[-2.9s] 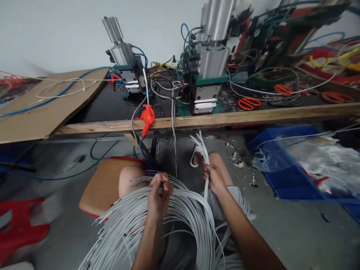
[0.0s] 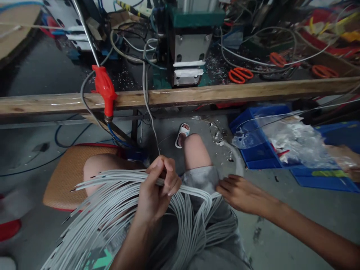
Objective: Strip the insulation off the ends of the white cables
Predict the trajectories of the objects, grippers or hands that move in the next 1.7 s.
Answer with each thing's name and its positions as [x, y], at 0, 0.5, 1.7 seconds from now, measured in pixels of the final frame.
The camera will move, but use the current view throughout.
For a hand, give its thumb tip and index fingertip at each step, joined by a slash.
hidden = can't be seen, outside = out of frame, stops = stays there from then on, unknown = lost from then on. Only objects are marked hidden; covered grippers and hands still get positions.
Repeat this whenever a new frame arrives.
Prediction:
bundle of white cables: [157, 180] [166, 177] [206, 140]
left hand: [168, 158]/[171, 171] [175, 155]/[178, 167] [221, 145]/[225, 158]
right hand: [222, 189]/[220, 194] [230, 190]/[220, 179] [234, 138]/[222, 136]

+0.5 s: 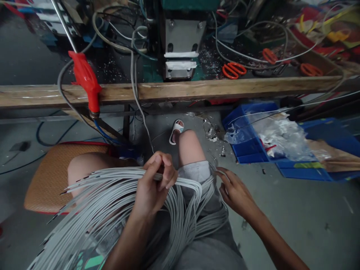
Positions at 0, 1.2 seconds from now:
bundle of white cables: [157, 177] [200, 138]
left hand: [167, 153]/[170, 166] [215, 143]/[218, 155]
right hand: [222, 185]/[213, 175] [228, 136]/[216, 133]

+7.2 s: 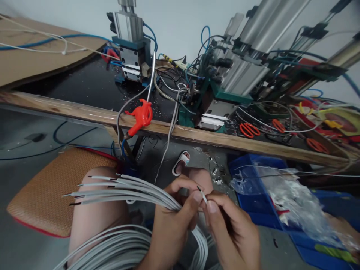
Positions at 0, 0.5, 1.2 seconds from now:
single white cable: [205, 200] [198, 199] [197, 196]
left hand: [200, 188]/[199, 193] [196, 187]/[190, 193] [192, 188]/[190, 197]
right hand: [206, 199]/[193, 207] [201, 201]/[193, 205] [198, 199]/[191, 208]

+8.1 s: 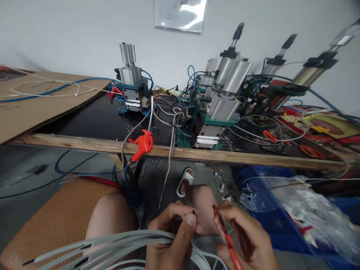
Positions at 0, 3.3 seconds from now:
bundle of white cables: [143, 240] [130, 230]
single white cable: [195, 214] [187, 240]
orange-handled scissors: [227, 238] [237, 137]
left hand: [201, 210]/[198, 219] [184, 199]/[183, 211]
right hand: [214, 242]/[218, 233] [238, 138]/[234, 136]

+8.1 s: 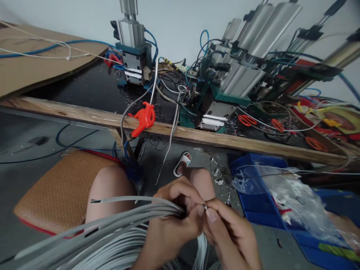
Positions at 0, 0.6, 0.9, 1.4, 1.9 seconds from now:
single white cable: [141, 199] [150, 192] [142, 205] stops
single white cable: [206, 208] [201, 201] [203, 195] stops
left hand: [206, 202]/[205, 210] [198, 198]/[199, 206] [198, 192]/[200, 203] [200, 191]/[203, 198] [196, 190]/[201, 198]
right hand: [205, 206]/[194, 224] [204, 204]/[198, 216] [202, 199]/[188, 194] [206, 199]/[192, 193] [203, 199]/[191, 194]

